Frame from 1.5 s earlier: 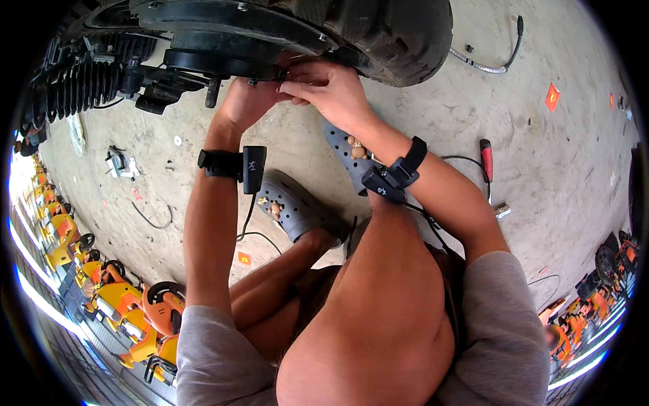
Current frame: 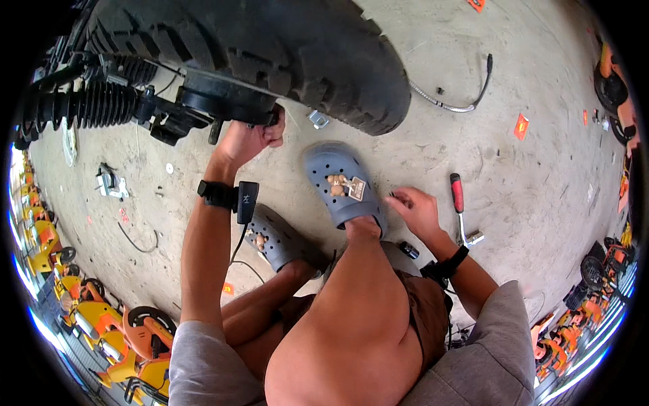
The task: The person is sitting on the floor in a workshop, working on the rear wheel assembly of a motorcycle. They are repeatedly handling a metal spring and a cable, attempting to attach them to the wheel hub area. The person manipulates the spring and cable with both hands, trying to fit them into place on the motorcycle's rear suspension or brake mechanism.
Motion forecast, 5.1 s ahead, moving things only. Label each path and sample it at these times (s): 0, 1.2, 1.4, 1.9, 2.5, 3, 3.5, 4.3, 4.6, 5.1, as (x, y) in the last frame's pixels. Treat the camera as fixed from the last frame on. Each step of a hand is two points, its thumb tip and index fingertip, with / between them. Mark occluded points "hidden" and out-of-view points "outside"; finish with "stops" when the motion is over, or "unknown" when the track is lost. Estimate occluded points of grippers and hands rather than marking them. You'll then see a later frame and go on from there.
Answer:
left hand: (258, 99)/(276, 120) (259, 107)/(282, 98) (268, 101)/(289, 95) (272, 104)/(294, 100) (271, 95)/(294, 89) (264, 90)/(276, 96) (262, 101)/(267, 116) (237, 109)/(247, 101) (248, 107)/(253, 101) (265, 116)/(274, 120)
right hand: (389, 199)/(394, 192) (281, 132)/(283, 114) (271, 128)/(280, 109) (272, 119)/(279, 107) (273, 114)/(279, 108) (273, 115)/(274, 107) (270, 114)/(276, 110) (269, 113)/(278, 113) (269, 114)/(279, 115) (275, 114)/(280, 116)

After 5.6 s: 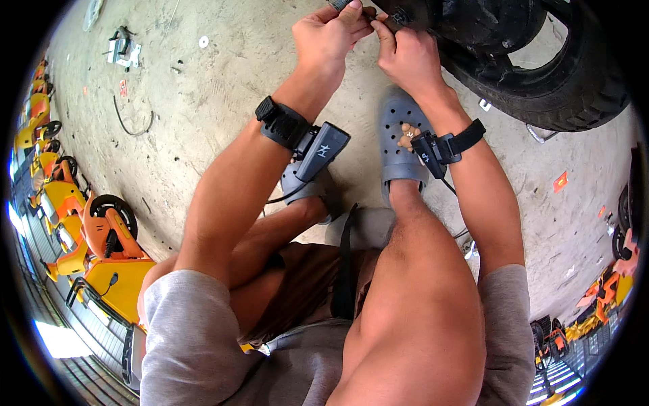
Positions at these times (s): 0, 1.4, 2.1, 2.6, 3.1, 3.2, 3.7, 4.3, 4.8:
black brake cable with metal spring: (367, 13) (344, 14) (338, 14) (309, 18) (295, 18) (296, 18) (295, 8) (278, 3) (273, 4)
left hand: (356, 1)/(364, 7) (343, 17)/(346, 7) (341, 18)/(342, 10) (317, 20)/(325, 24) (324, 33)/(329, 38) (327, 32)/(332, 37) (306, 14)/(319, 18) (282, 4)/(298, 6) outside/(275, 22)
right hand: (377, 26)/(379, 25) (376, 38)/(388, 27) (370, 38)/(383, 25) (364, 53)/(364, 60) (343, 35)/(324, 51) (343, 35)/(328, 52) (343, 30)/(337, 49) (332, 34)/(327, 50) (334, 37)/(329, 54)

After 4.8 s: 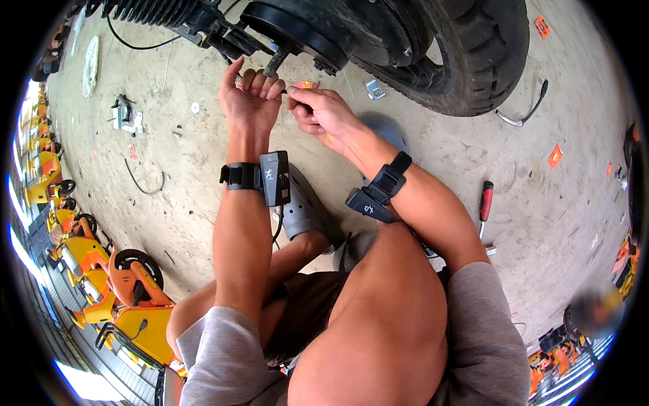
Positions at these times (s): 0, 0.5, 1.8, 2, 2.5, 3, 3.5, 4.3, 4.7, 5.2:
black brake cable with metal spring: (237, 73) (235, 66) (268, 90) (260, 85) (258, 87) (282, 85) (282, 82) (255, 96) (256, 96) (252, 101)
round silver washer: (195, 107) (195, 107) (195, 107) (195, 107) (195, 107) (204, 107) (226, 121) (243, 126) (263, 135) (269, 126)
left hand: (243, 64)/(244, 87) (246, 60)/(251, 84) (255, 65)/(279, 78) (284, 82)/(300, 84) (247, 136)/(248, 137) (212, 106)/(201, 104) (235, 115)/(235, 113) (260, 126)/(261, 114) (273, 134)/(274, 129) (278, 134)/(278, 128)
right hand: (293, 90)/(292, 106) (294, 96)/(293, 111) (304, 91)/(305, 105) (306, 91)/(306, 105) (302, 93)/(304, 109) (318, 87)/(318, 104) (320, 86)/(318, 103) (291, 107)/(290, 126) (292, 104)/(292, 124) (286, 109)/(291, 130)

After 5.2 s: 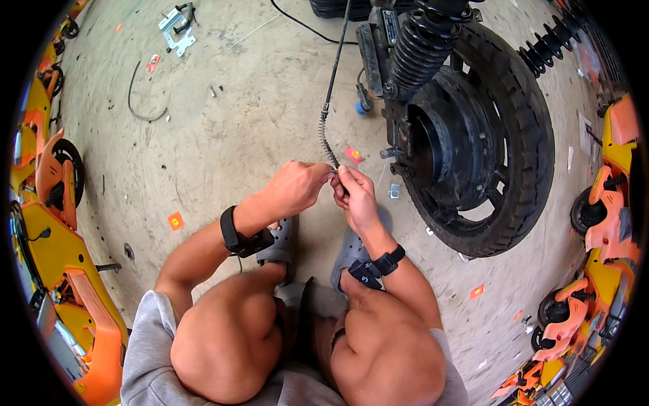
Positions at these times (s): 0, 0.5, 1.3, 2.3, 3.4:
black brake cable with metal spring: (323, 138) (327, 135) (325, 143) (334, 134) (361, 139)
round silver washer: (331, 172) (336, 168) hidden hidden (261, 146)
left hand: (326, 179)/(327, 174) (331, 173)/(339, 155) (317, 145)/(341, 137) (345, 144)/(354, 153) (370, 146)/(364, 143)
right hand: (344, 166)/(335, 183) (345, 167)/(337, 184) (344, 169)/(337, 187) (357, 162)/(349, 177) (373, 164)/(364, 173)

